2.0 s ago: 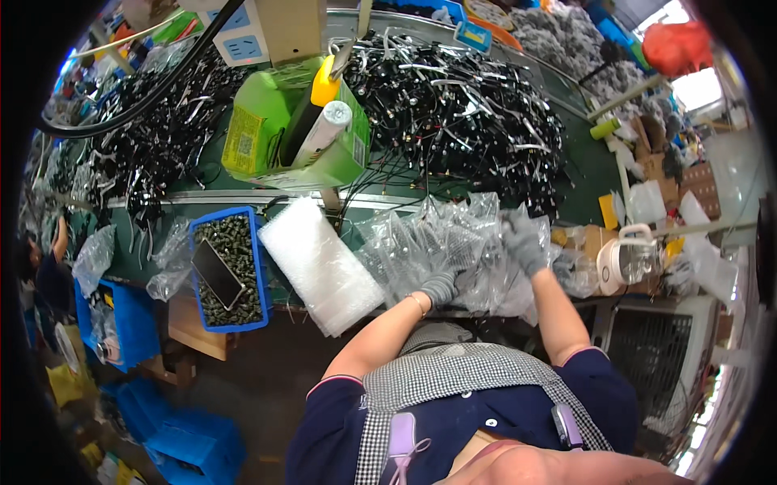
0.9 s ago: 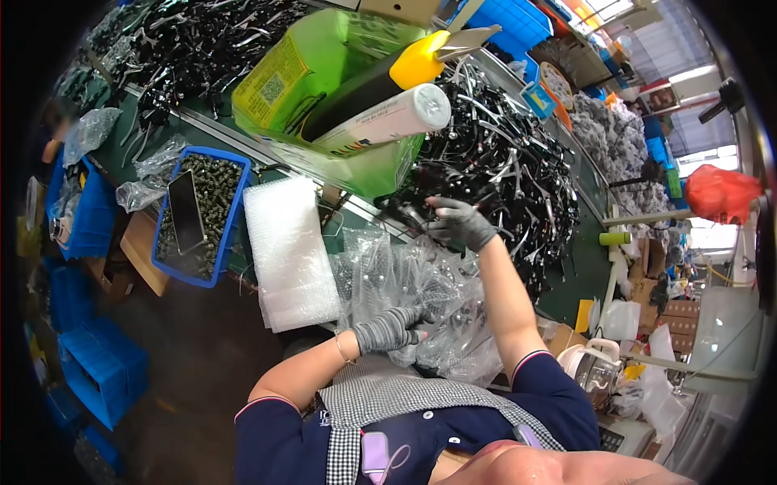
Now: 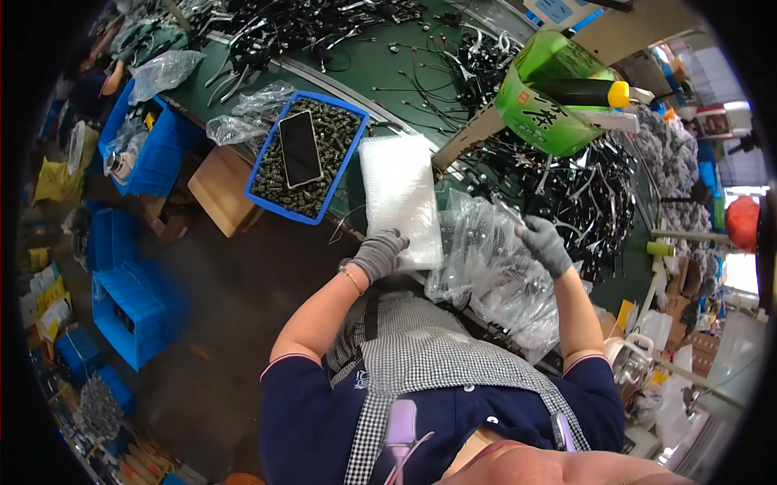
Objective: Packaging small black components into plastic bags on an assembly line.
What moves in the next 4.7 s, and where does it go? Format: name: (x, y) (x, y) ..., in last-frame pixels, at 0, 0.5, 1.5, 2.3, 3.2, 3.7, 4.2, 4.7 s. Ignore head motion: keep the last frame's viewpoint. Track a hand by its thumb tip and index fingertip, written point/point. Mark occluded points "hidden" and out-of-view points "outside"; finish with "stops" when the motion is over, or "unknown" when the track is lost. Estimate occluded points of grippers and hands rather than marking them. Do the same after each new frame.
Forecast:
black and silver brake lever with cable: (492, 198) (437, 255) (532, 296) hidden hidden hidden hidden hidden
clear plastic bubble bag: (401, 200) (401, 200) (541, 290) hidden hidden hidden hidden hidden
black and silver brake lever with cable: hidden hidden hidden (567, 221) (416, 252) (469, 250) (509, 276) hidden
clear plastic bubble bag: hidden hidden (402, 200) (402, 200) (402, 200) (469, 222) (514, 269) hidden
left hand: (401, 256)/(403, 244) (412, 212)/(413, 211) (507, 322)/(519, 301) (402, 256)/(403, 246) (413, 222)/(414, 220) (447, 264)/(456, 254) (488, 283)/(487, 275) (440, 265)/(440, 251)
right hand: (517, 228)/(520, 230) (456, 297)/(451, 302) (517, 311)/(522, 307) (575, 235)/(575, 234) (440, 291)/(443, 278) (479, 310)/(471, 310) (488, 296)/(490, 286) (551, 179)/(549, 175)

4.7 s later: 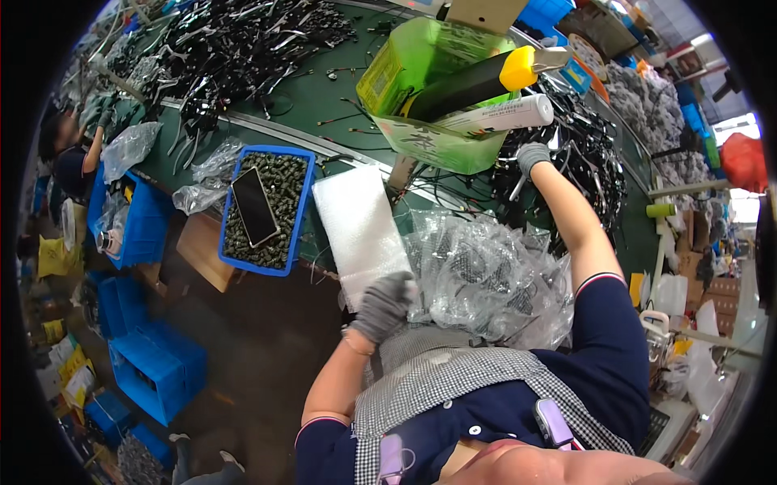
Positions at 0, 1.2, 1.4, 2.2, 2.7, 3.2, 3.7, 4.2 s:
black and silver brake lever with cable: (518, 179) (567, 250) (603, 296) (393, 279) (373, 274) (457, 272) (531, 297) hidden
clear plastic bubble bag: (363, 233) (363, 233) (363, 233) (363, 233) (359, 248) (454, 263) (536, 293) hidden
left hand: (417, 290)/(416, 276) (378, 271)/(389, 262) (379, 272)/(386, 261) (381, 238)/(381, 238) (344, 266)/(353, 262) (453, 338)/(459, 334) (508, 337)/(522, 324) (474, 327)/(490, 310)
right hand: (535, 168)/(532, 165) (568, 314)/(564, 300) (583, 372)/(580, 347) (425, 323)/(429, 313) (415, 306)/(404, 309) (472, 331)/(460, 326) (513, 330)/(520, 327) (539, 169)/(537, 166)

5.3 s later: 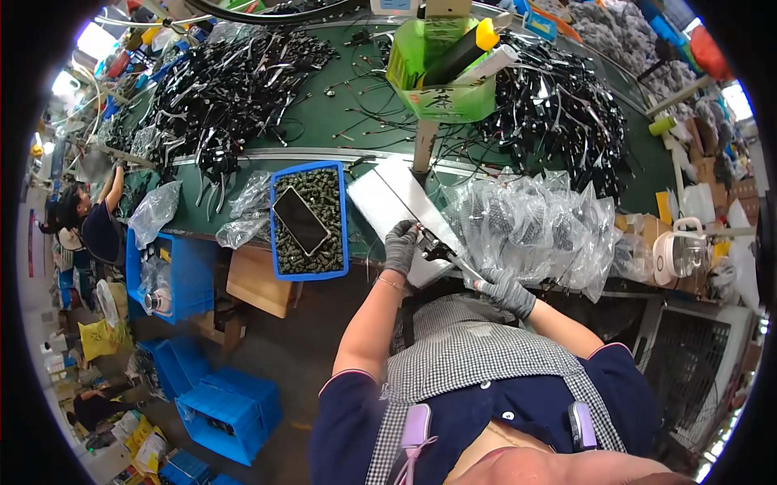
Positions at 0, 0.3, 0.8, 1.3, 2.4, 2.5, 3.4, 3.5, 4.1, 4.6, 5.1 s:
black and silver brake lever with cable: (439, 251) (423, 266) (437, 238) (493, 226) hidden hidden hidden hidden hidden hidden hidden
clear plastic bubble bag: (398, 216) (398, 216) (414, 226) (471, 194) hidden hidden hidden hidden hidden hidden hidden
black and silver brake lever with cable: hidden hidden hidden hidden hidden hidden (500, 183) (474, 217) (428, 264) (515, 237) hidden
clear plastic bubble bag: hidden hidden hidden hidden (396, 220) (396, 220) (396, 220) (396, 220) (396, 220) (501, 227) hidden
left hand: (414, 226)/(415, 222) (405, 233)/(406, 228) (392, 255)/(399, 250) (485, 232)/(499, 230) (544, 249)/(544, 241) (516, 242)/(514, 234) (425, 253)/(426, 250) (430, 248)/(430, 244) (414, 249)/(416, 244) (512, 296)/(521, 290) (511, 271)/(519, 259)
right hand: (475, 283)/(474, 285) (468, 291)/(473, 285) (469, 272)/(463, 282) (519, 287)/(523, 287) (538, 142)/(537, 140) (514, 133)/(513, 131) (529, 198)/(525, 194) (526, 241)/(516, 233) (465, 287)/(462, 275) (530, 268)/(535, 250) (598, 222)/(598, 217)

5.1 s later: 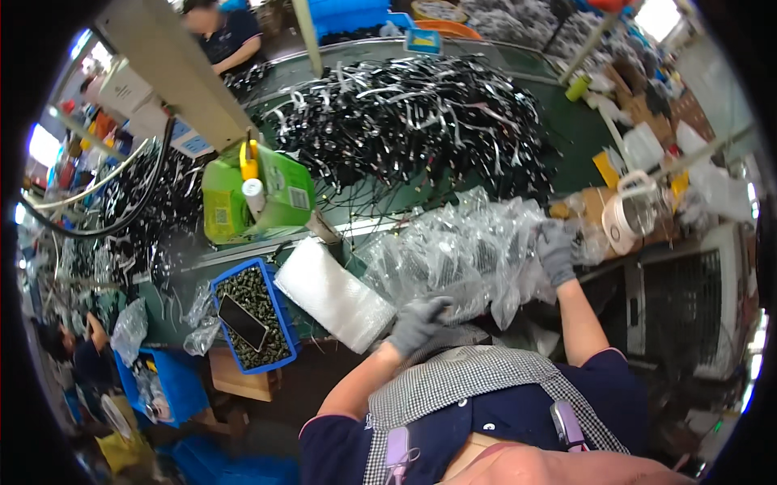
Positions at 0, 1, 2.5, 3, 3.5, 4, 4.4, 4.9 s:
black and silver brake lever with cable: hidden (445, 154) (355, 292) (498, 269) hidden hidden hidden hidden
clear plastic bubble bag: (334, 295) (334, 295) (336, 294) (498, 262) hidden hidden hidden hidden
black and silver brake lever with cable: hidden hidden hidden hidden hidden (460, 158) (379, 292) (365, 312)
left hand: (445, 316)/(451, 302) (370, 318)/(364, 313) (349, 334)/(349, 329) (494, 316)/(500, 289) (445, 309)/(447, 294) (379, 316)/(377, 311) (357, 295)/(356, 292) (349, 308)/(350, 306)
right hand: (535, 232)/(534, 225) (459, 171)/(446, 159) (396, 316)/(387, 323) (516, 291)/(507, 288) (470, 142)/(467, 137) (481, 151)/(483, 148) (410, 309)/(419, 308) (404, 319)/(412, 313)

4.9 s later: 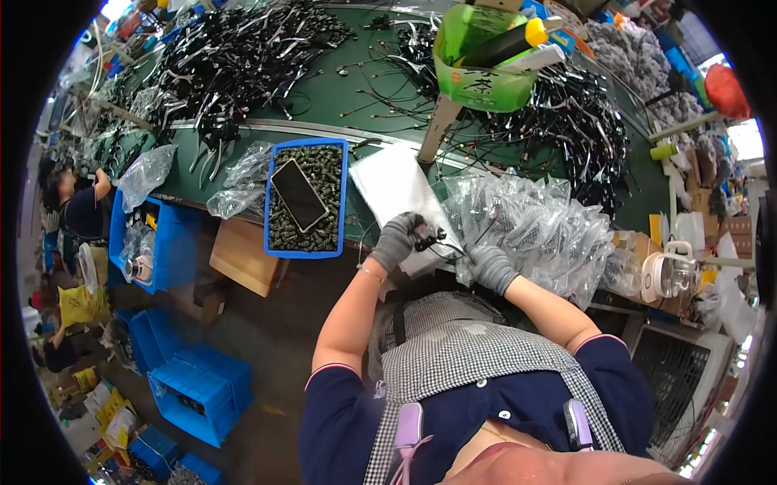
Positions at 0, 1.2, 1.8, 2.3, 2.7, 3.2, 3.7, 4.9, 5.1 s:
black and silver brake lever with cable: (430, 238) (577, 268) hidden hidden hidden hidden hidden hidden hidden
clear plastic bubble bag: (401, 200) (576, 264) hidden hidden hidden hidden hidden hidden hidden
black and silver brake lever with cable: hidden hidden hidden (565, 151) (552, 156) (445, 243) (432, 250) (584, 265) hidden
clear plastic bubble bag: hidden (402, 205) (402, 205) (402, 205) (402, 205) (402, 205) (407, 208) (588, 263) hidden
left hand: (418, 227)/(419, 225) (563, 314)/(567, 308) (419, 250)/(414, 241) (421, 255)/(416, 242) (423, 255)/(423, 239) (417, 223)/(417, 223) (404, 241)/(412, 239) (542, 318)/(555, 311) (470, 259)/(474, 252)
right hand: (464, 259)/(470, 258) (594, 295)/(594, 290) (547, 138)/(547, 137) (569, 153)/(567, 156) (563, 195)/(559, 188) (473, 281)/(475, 273) (468, 268)/(466, 263) (601, 290)/(600, 287) (618, 230)/(618, 223)

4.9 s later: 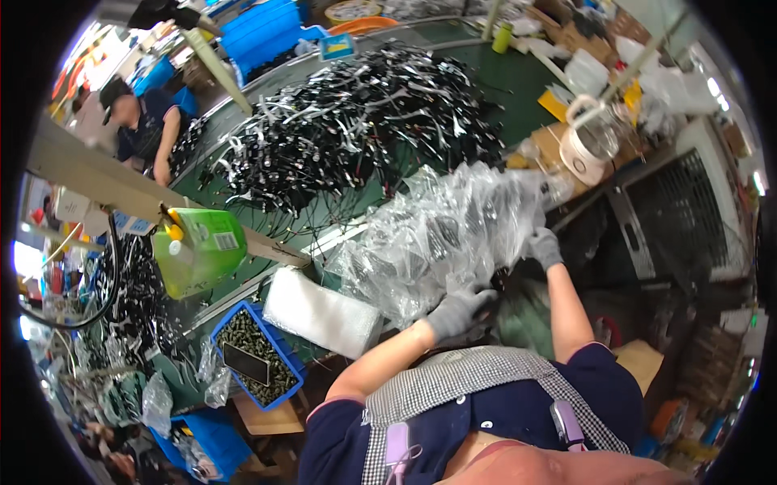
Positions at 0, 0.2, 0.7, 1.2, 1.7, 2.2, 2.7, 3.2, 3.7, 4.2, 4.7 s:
black and silver brake lever with cable: hidden hidden hidden (351, 166) (354, 197) (351, 212) (347, 225) (343, 313) (362, 323) (328, 320) (460, 232)
clear plastic bubble bag: (322, 313) (322, 313) (322, 313) (322, 313) (322, 313) (322, 313) (322, 313) (322, 313) (322, 313) (315, 317) (454, 237)
left hand: (486, 313)/(493, 297) (391, 314)/(390, 306) (357, 324)/(353, 323) (351, 329)/(346, 325) (352, 328)/(346, 324) (364, 331)/(347, 318) (355, 331)/(350, 326) (350, 313)/(349, 311) (336, 313)/(336, 310) (331, 351)/(329, 345) (473, 318)/(479, 307)
right hand: (538, 224)/(536, 220) (499, 166)/(494, 159) (341, 211)/(336, 206) (364, 182)/(364, 172) (347, 181)/(349, 178) (362, 207)/(355, 200) (356, 215)/(359, 208) (380, 336)/(377, 338) (402, 331)/(389, 321) (379, 321)/(377, 326) (490, 256)/(477, 251)

